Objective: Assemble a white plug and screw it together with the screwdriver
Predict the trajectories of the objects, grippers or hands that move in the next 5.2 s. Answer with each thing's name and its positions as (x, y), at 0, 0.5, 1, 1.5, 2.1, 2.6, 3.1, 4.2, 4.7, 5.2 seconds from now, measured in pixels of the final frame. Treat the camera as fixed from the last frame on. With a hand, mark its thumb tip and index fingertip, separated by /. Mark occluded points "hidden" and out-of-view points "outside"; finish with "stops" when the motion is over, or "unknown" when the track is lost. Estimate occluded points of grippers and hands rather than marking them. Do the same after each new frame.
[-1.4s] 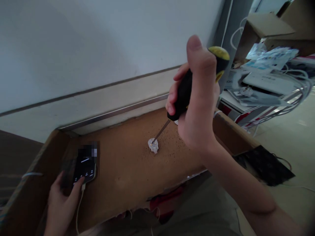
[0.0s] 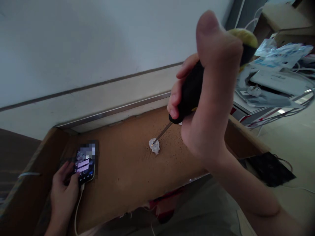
black and yellow screwdriver: hidden (177, 90) (187, 79) (182, 82) (142, 88) (137, 90) (141, 94) (129, 85) (143, 85) hidden
left hand: (80, 170)/(69, 162) (147, 145)/(146, 135) (157, 146)/(156, 139) (157, 149)/(154, 145) (158, 150)/(155, 139) (160, 157)/(155, 138) (160, 155)/(155, 138) (74, 179)/(58, 171) (67, 178)/(58, 173) (70, 178)/(67, 171)

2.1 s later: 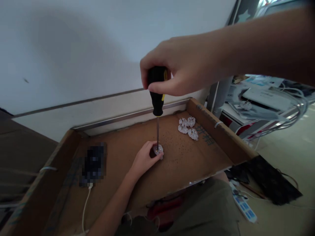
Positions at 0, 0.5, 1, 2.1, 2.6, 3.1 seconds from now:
black and yellow screwdriver: (157, 100) (152, 101) (156, 104) (148, 98) (158, 98) hidden
left hand: (161, 153)/(159, 143) (163, 159)/(159, 142) (162, 158)/(159, 142) (86, 174)/(73, 166) (79, 174)/(71, 170) (82, 174)/(78, 168)
right hand: (151, 90)/(149, 89) (140, 99)/(149, 83) (145, 101)/(147, 85) (150, 96)/(122, 81) (150, 92)/(130, 71) unknown

